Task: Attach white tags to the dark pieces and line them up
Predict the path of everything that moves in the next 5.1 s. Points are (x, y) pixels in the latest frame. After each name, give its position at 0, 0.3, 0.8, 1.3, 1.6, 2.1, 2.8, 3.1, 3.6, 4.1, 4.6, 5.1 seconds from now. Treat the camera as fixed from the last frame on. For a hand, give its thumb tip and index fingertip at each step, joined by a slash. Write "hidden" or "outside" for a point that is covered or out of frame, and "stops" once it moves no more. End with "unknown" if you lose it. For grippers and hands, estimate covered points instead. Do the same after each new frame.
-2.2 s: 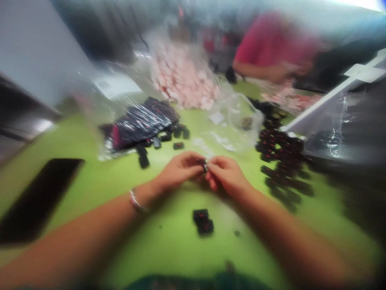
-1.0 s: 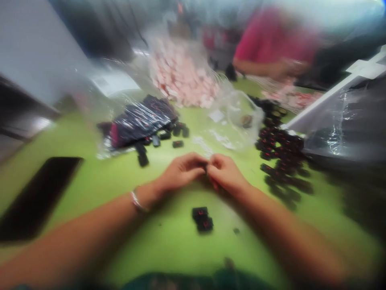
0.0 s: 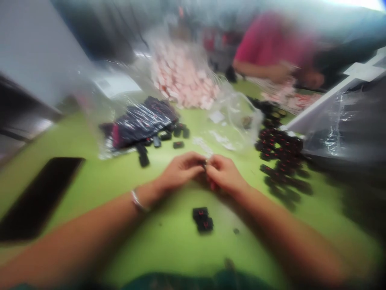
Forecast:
small black piece with red mark: (204, 165) (203, 168) (198, 203) stops
small black piece with red mark: (178, 144) (178, 144) (182, 148) (190, 149) (197, 159) (198, 162) (200, 164) (200, 165) (202, 167) (194, 152) (195, 155) (200, 162)
left hand: (206, 169)/(207, 161) (202, 167)/(201, 157) (181, 151)/(186, 147) (193, 153)/(194, 145) (199, 161)/(200, 153) (200, 161)/(201, 154) (203, 162)/(207, 159) (204, 163)/(208, 162) (205, 168)/(205, 163) (197, 153)/(195, 147) (199, 155)/(197, 150) (204, 161)/(205, 157)
right hand: (205, 168)/(210, 170) (202, 167)/(209, 174) (221, 159)/(218, 162) (218, 153)/(216, 156) (217, 153)/(217, 157) (198, 183)/(199, 186) (207, 163)/(206, 167) (206, 165)/(205, 168) (203, 169)/(210, 168) (217, 155)/(215, 158) (214, 160)/(215, 163) (210, 160)/(210, 164)

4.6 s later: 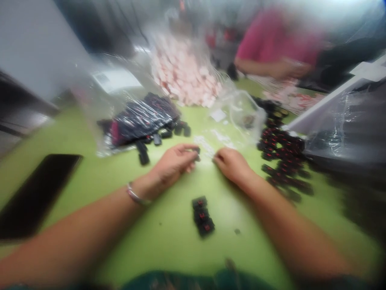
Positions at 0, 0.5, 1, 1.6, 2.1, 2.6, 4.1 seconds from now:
small black piece with red mark: (197, 153) (202, 160) (203, 163) (202, 160) (203, 162) stops
small white tag: hidden (209, 155) (205, 160) (206, 162) (207, 164) (207, 165) hidden
left hand: (201, 153)/(199, 148) (206, 160)/(206, 156) (207, 162)/(207, 158) (207, 161)/(206, 150) (209, 166)/(207, 158) (208, 166)/(207, 158) (203, 163)/(200, 151)
right hand: (215, 158)/(216, 162) (213, 159)/(212, 163) (207, 163)/(208, 165) (206, 159)/(208, 165) (205, 164)/(210, 167) (206, 161)/(210, 167) (205, 161)/(209, 172)

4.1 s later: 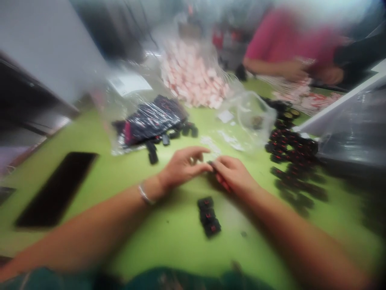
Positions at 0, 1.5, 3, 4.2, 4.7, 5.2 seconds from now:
small black piece with red mark: (212, 165) (207, 197) stops
small black piece with red mark: (165, 139) (210, 162) (209, 162) (207, 155) (210, 160) (210, 162)
right hand: (211, 162)/(216, 173) (220, 159)/(219, 160) (215, 168)/(209, 165) (223, 155)/(222, 157) (217, 163)/(215, 166) (214, 162)/(216, 165)

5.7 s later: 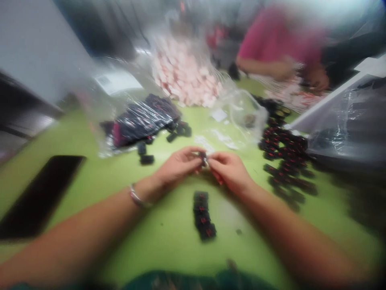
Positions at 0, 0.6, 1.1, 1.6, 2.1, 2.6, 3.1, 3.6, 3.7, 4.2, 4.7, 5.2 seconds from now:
small black piece with red mark: (203, 160) (205, 162) (205, 162) (206, 163) (205, 162) (204, 161) (206, 163) (204, 169) (199, 180) (197, 199) stops
small black piece with red mark: (171, 137) (171, 137) (171, 137) (171, 137) (171, 137) (171, 137) (171, 137) (175, 138) (175, 138) (179, 139) (196, 151) (199, 157)
left hand: (204, 162)/(206, 153) (207, 167)/(207, 158) (207, 165)/(206, 156) (206, 168)/(208, 161) (208, 166)/(207, 158) (207, 164)/(206, 155) (207, 166)/(206, 158) (188, 147)/(188, 138) (177, 140)/(179, 134) (183, 141)/(185, 136) (198, 151)/(197, 148) (202, 158)/(206, 148)
right hand: (206, 160)/(209, 165) (207, 164)/(212, 169) (206, 160)/(211, 167) (209, 166)/(213, 170) (207, 163)/(212, 166) (207, 159)/(212, 165) (208, 165)/(213, 168) (202, 168)/(208, 174) (199, 180)/(205, 184) (220, 155)/(216, 156) (215, 153)/(214, 156) (211, 159)/(210, 164)

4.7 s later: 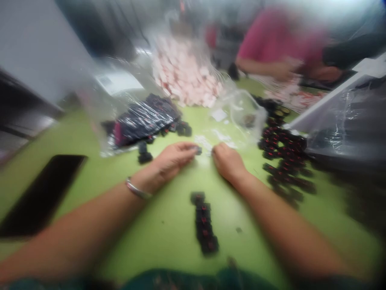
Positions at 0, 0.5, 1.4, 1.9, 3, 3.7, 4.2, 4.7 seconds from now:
small black piece with red mark: (197, 151) (199, 156) (203, 161) (194, 147) (202, 159) stops
left hand: (198, 150)/(198, 147) (203, 157)/(206, 148) (203, 163)/(209, 156) (195, 147)/(194, 140) (205, 159)/(209, 152) (205, 160)/(206, 148) (206, 163)/(207, 154) (207, 162)/(207, 153)
right hand: (215, 153)/(214, 155) (211, 159)/(211, 163) (205, 162)/(212, 162) (218, 154)/(217, 156) (210, 159)/(210, 163) (206, 155)/(209, 158) (206, 159)/(210, 163) (205, 158)/(208, 162)

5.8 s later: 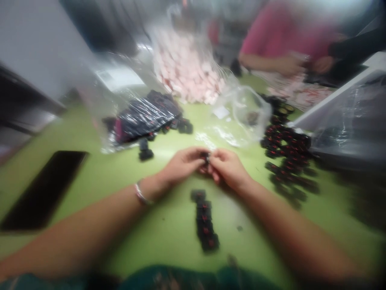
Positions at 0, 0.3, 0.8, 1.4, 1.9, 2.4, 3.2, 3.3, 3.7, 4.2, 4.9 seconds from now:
small black piece with red mark: (206, 160) (206, 159) (206, 161) (200, 171) (198, 206) stops
small black piece with red mark: (146, 155) (146, 155) (146, 155) (165, 154) (182, 153) (188, 168) (198, 166) (200, 160) (205, 157) stops
left hand: (208, 162)/(212, 153) (207, 163)/(212, 153) (207, 164)/(212, 152) (168, 155)/(160, 152) (189, 155)/(190, 155) (186, 161)/(191, 156) (195, 174)/(203, 168) (200, 169)/(207, 161) (209, 166)/(212, 154) stops
right hand: (208, 160)/(212, 162) (209, 162)/(213, 163) (209, 163)/(213, 164) (200, 171)/(203, 176) (214, 155)/(213, 160) (212, 155)/(212, 157) (217, 154)/(215, 157) (216, 153)/(215, 157) (212, 155)/(211, 160) (211, 155)/(210, 160) (210, 160)/(213, 159)

